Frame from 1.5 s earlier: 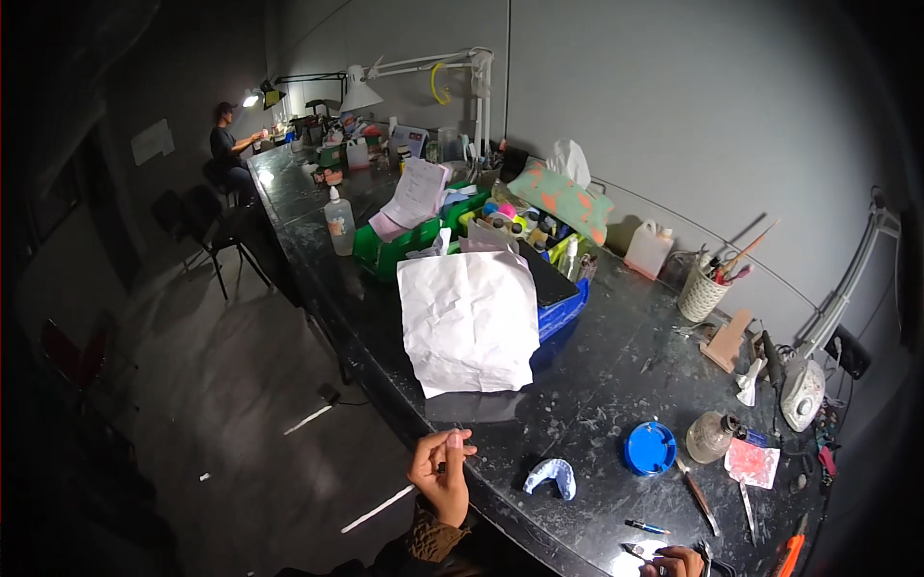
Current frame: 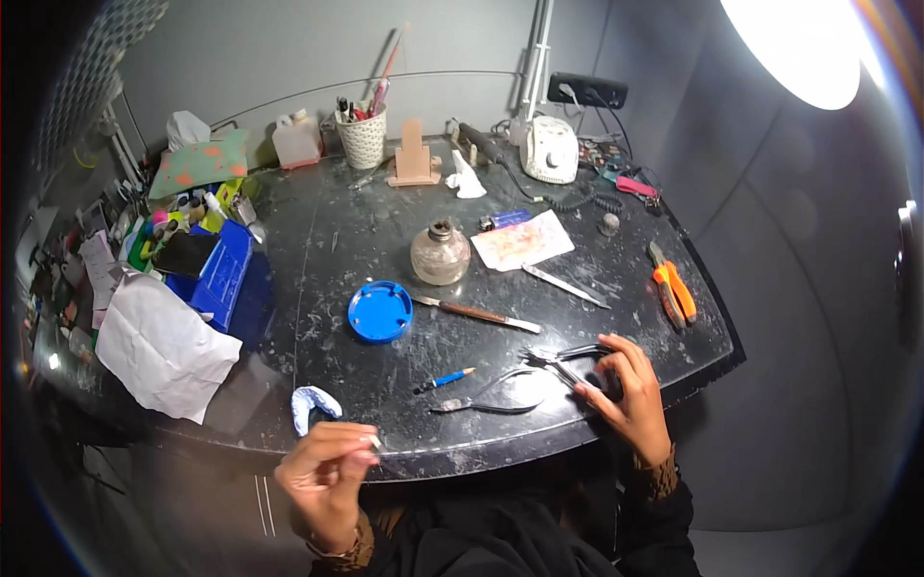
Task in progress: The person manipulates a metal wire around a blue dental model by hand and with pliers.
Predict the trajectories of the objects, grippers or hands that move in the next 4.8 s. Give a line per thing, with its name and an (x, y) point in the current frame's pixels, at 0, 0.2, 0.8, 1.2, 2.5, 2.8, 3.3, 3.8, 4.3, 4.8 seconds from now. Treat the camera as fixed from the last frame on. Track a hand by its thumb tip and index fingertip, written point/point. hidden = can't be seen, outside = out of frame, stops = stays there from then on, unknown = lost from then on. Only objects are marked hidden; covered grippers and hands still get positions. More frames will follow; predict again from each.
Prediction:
thin bent metal wire: (375, 443) (427, 469) (423, 463) (419, 459) (471, 495) (496, 531) (506, 546) (498, 536) (478, 529) (470, 515)
steel pliers with pointed jaws: (566, 365) (566, 374) (560, 359) (577, 364) (590, 422) (518, 520) (522, 535) (516, 523) (509, 522) (577, 380)
left hand: (368, 448)/(363, 442) (419, 465)/(408, 460) (419, 457)/(411, 446) (418, 454)/(406, 449) (455, 494)/(450, 485) (474, 535)/(476, 523) (471, 535)/(486, 541) (471, 523)/(479, 530) (457, 525)/(465, 521) (444, 506)/(453, 509)
right hand: (583, 389)/(606, 370) (573, 391)/(589, 372) (509, 427)/(519, 403) (602, 378)/(624, 361) (603, 428)/(601, 421) (521, 540)/(514, 526) (526, 545)/(522, 533) (514, 536)/(521, 514) (515, 532)/(529, 509) (582, 396)/(592, 385)

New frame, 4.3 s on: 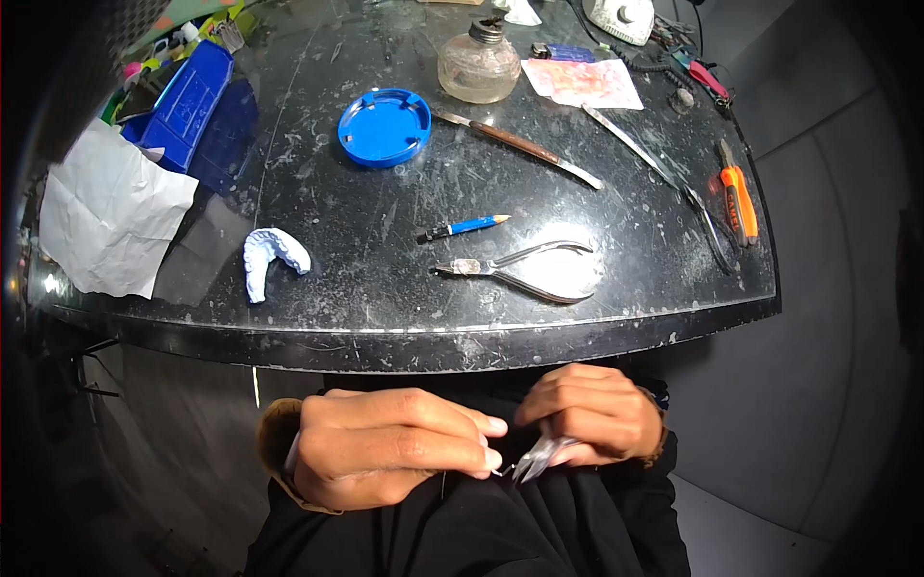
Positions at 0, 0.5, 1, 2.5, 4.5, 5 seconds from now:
thin bent metal wire: (505, 470) (494, 444) (438, 409) (498, 470) (515, 476) (520, 469)
steel pliers with pointed jaws: (541, 454) (644, 266) stops
steel pliers with short jaws: (707, 224) (707, 224) (707, 224) (549, 444) (534, 462) (537, 456)
left hand: (471, 456)/(491, 459) (455, 422)/(473, 436) (420, 421)/(410, 401) (470, 455)/(469, 460) (488, 441)/(494, 463) (487, 442)/(489, 460)
right hand: (540, 465)/(560, 432) (640, 287)/(658, 278) (584, 317)/(610, 288) (564, 460)/(568, 431) (537, 464)/(523, 454) (540, 457)/(525, 449)

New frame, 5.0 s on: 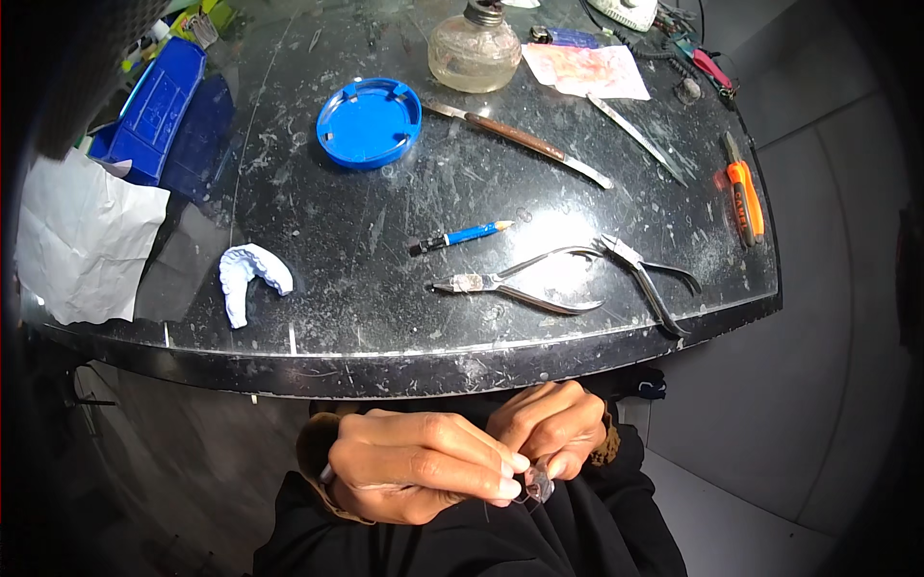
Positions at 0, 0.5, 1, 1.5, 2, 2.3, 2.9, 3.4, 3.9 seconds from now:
blue dental model: (250, 267) (250, 267) (250, 267) (250, 267) (322, 327) (401, 379) (471, 382) (476, 400) (491, 414)
thin bent metal wire: (524, 499) (499, 447) (488, 400) (481, 401) (422, 442) (447, 420) (468, 386) (479, 399) (491, 419)
steel pliers with short jaws: (540, 480) (718, 272) (700, 231) stops
left hand: (488, 470)/(492, 494) (472, 440)/(467, 447) (459, 402)/(457, 390) (236, 268)/(209, 230) (321, 337)/(302, 304) (405, 406)/(397, 339) (438, 386)/(457, 338) (453, 438)/(488, 341) (468, 454)/(497, 365)
right hand: (543, 480)/(526, 468) (714, 297)/(715, 296) (496, 424)/(482, 445) (492, 413)/(500, 421) (469, 472)/(454, 471) (472, 468)/(477, 461) (501, 405)/(506, 400) (519, 426)/(503, 424) (527, 459)/(519, 440)

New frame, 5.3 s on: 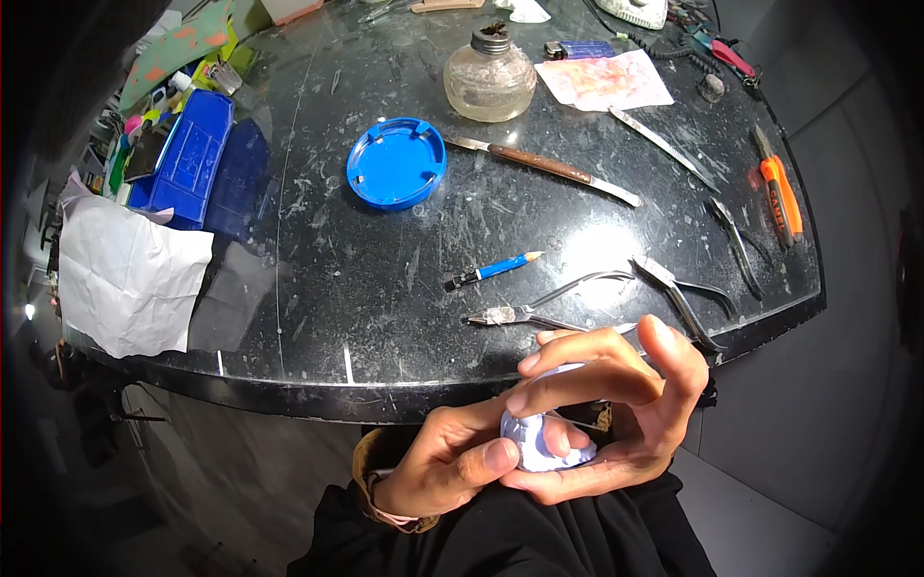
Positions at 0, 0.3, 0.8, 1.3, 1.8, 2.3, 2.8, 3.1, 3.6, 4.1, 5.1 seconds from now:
blue dental model: (531, 437) (534, 440) (538, 442) (515, 401) (517, 392) (541, 422) (555, 505) (542, 479) (521, 426) (533, 428) (548, 431)
thin bent metal wire: (566, 421) (569, 425) (572, 419) (521, 380) (524, 376) (555, 451) (588, 535) (568, 517) (532, 477) (519, 482) (523, 490)
left hand: (499, 446)/(556, 435) (498, 455)/(562, 425) (492, 448)/(560, 435) (473, 425)/(536, 347) (490, 423)/(517, 331) (508, 457)/(562, 365) (526, 491)/(584, 476) (529, 469)/(549, 365) (535, 442)/(520, 399) (522, 441)/(507, 405) (528, 449)/(515, 418)
right hand: (498, 473)/(654, 307) (500, 482)/(662, 307) (506, 476)/(697, 277) (576, 505)/(655, 364) (535, 439)/(559, 414) (576, 473)/(677, 377) (568, 485)/(685, 431) (570, 475)/(618, 460) (549, 427)/(714, 394) (539, 447)/(763, 335) (542, 427)/(629, 404)

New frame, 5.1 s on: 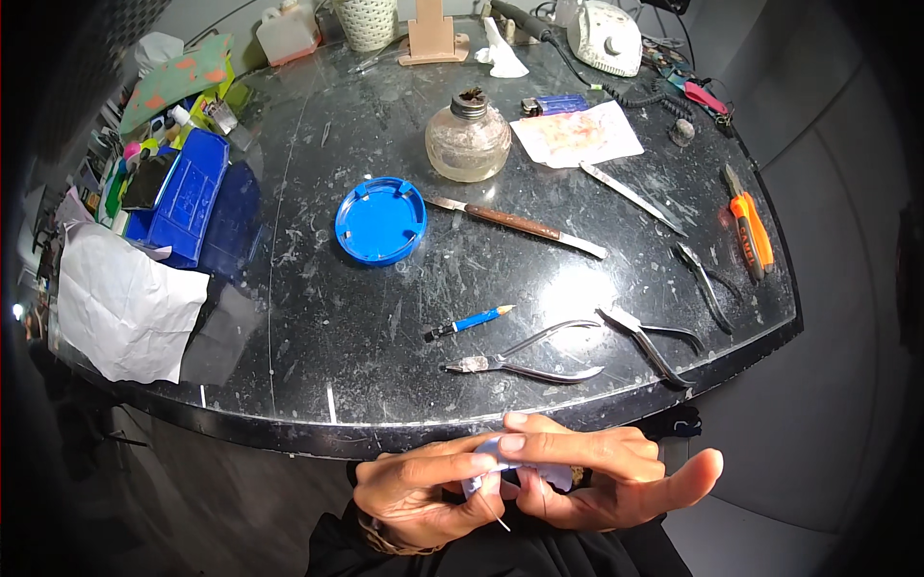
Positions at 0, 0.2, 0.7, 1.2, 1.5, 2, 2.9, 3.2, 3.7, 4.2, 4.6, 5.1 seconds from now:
blue dental model: (517, 463) (512, 448) (516, 440) (527, 495) outside (454, 528) outside outside (425, 540) (320, 344) (292, 347) (283, 342)
thin bent metal wire: (497, 515) (499, 502) (503, 485) (514, 545) outside outside outside outside hidden hidden hidden (426, 458)
left hand: (502, 481)/(488, 452) (502, 467)/(487, 441) (511, 465)/(491, 429) (516, 510)/(498, 482) outside (408, 549)/(414, 505) outside/(424, 575) outside (414, 565)/(372, 543) (313, 364)/(294, 344) (290, 358)/(272, 336) (402, 479)/(406, 453)
right hand: (513, 460)/(588, 438) (506, 455)/(616, 413) (520, 451)/(675, 358) (535, 495)/(774, 447) unknown

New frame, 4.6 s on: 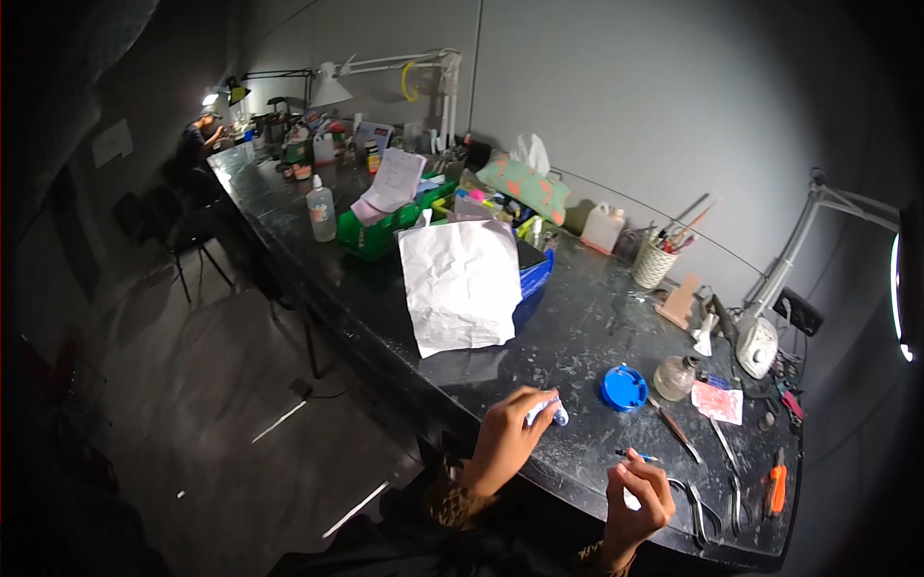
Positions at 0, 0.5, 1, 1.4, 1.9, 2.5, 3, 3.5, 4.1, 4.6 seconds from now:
blue dental model: (549, 410) (546, 404) (546, 404) (546, 404) (546, 404) (546, 404) (546, 404) (546, 404) (620, 479) (609, 523)
thin bent metal wire: hidden (620, 481) (614, 512) (618, 526) (630, 532) (626, 563) (603, 555) (592, 497) (599, 507) (605, 534)
left hand: (561, 412)/(559, 397) (603, 485)/(608, 477) (606, 518)/(612, 510) (612, 526)/(616, 519) (620, 529)/(624, 524) (615, 560)/(623, 554) (592, 554)/(600, 548) (540, 415)/(542, 395) (608, 518)/(619, 475) (586, 514)/(604, 511)
right hand: (613, 469)/(618, 467) (616, 492)/(632, 491) (615, 505)/(623, 500) (618, 520)/(629, 517) (627, 523)/(642, 517) (622, 550)/(639, 544) (597, 544)/(612, 539) (601, 505)/(618, 492) (610, 521)/(623, 508) (618, 529)/(625, 529)

